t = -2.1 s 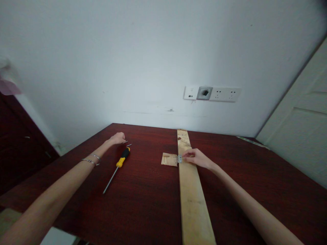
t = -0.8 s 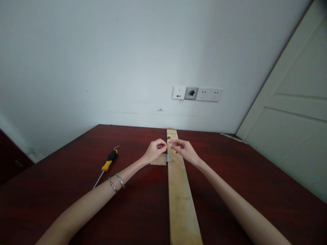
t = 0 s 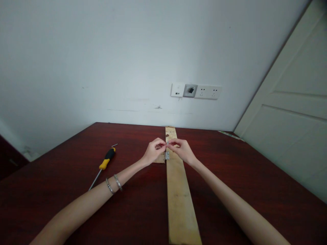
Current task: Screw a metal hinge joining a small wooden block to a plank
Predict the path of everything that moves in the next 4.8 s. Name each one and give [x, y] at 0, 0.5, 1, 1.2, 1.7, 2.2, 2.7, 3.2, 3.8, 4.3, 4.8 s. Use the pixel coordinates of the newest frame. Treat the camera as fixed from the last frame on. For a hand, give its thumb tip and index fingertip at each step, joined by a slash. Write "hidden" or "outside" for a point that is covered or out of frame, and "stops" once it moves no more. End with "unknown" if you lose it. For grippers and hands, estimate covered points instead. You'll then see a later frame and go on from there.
small metal screw: [167, 145] [171, 146] [172, 146] [172, 147] [171, 147] [165, 149] [165, 151] [164, 151] stops
left hand: [167, 146]/[167, 147] [162, 166]/[162, 149] [161, 166]/[162, 153] stops
right hand: [168, 146]/[167, 145] [171, 145]/[172, 146] [173, 146]/[172, 147] [173, 147]/[172, 147] [172, 148]/[171, 149] [165, 147]/[165, 148] [165, 148]/[165, 148] [164, 150]/[164, 150] stops

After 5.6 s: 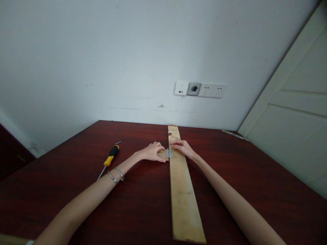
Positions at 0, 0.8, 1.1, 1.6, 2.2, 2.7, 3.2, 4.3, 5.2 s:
small metal screw: [118, 143] [118, 143] [118, 143] [118, 143] [154, 135] [168, 139] [169, 141] [167, 152] [167, 153]
left hand: [166, 163]/[166, 151] [143, 139]/[142, 138] [118, 142]/[118, 141] [115, 143]/[116, 144] [153, 137]/[153, 138] [167, 144]/[167, 144] [168, 143]/[168, 144] [165, 163]/[168, 148] [165, 162]/[168, 144]
right hand: [172, 146]/[169, 145] [172, 147]/[169, 146] [173, 147]/[170, 146] [173, 147]/[170, 146] [172, 147]/[169, 146] [170, 142]/[168, 138] [169, 143]/[170, 143] [168, 151]/[168, 151] [168, 155]/[167, 153]

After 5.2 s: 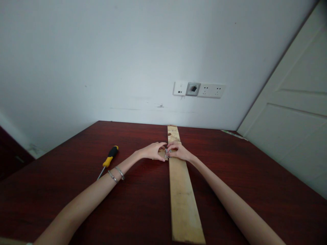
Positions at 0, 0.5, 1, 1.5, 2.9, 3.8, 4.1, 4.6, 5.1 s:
left hand: [164, 163]/[168, 144] [164, 162]/[168, 145] [164, 162]/[168, 145] [164, 162]/[168, 146] [164, 162]/[168, 145] [144, 127]/[145, 120] [123, 139]/[121, 136] [117, 154]/[114, 152] [119, 150]/[118, 149]
right hand: [167, 155]/[167, 153] [167, 156]/[166, 155] [167, 156]/[166, 154] [167, 156]/[166, 155] [176, 146]/[173, 146] [177, 145]/[176, 145] [177, 144]/[175, 145] [178, 150]/[176, 151] [181, 149]/[179, 151]

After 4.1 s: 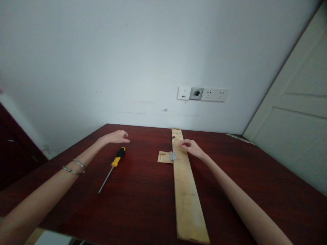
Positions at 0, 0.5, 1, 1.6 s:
yellow and black screwdriver: [115, 163] [115, 164] [118, 160] [155, 123]
left hand: [130, 141]/[128, 138] [124, 154]/[122, 153] [126, 151]/[125, 150] [159, 112]/[158, 103]
right hand: [181, 146]/[179, 147] [182, 152]/[180, 153] [185, 151]/[183, 153] [176, 129]/[175, 116]

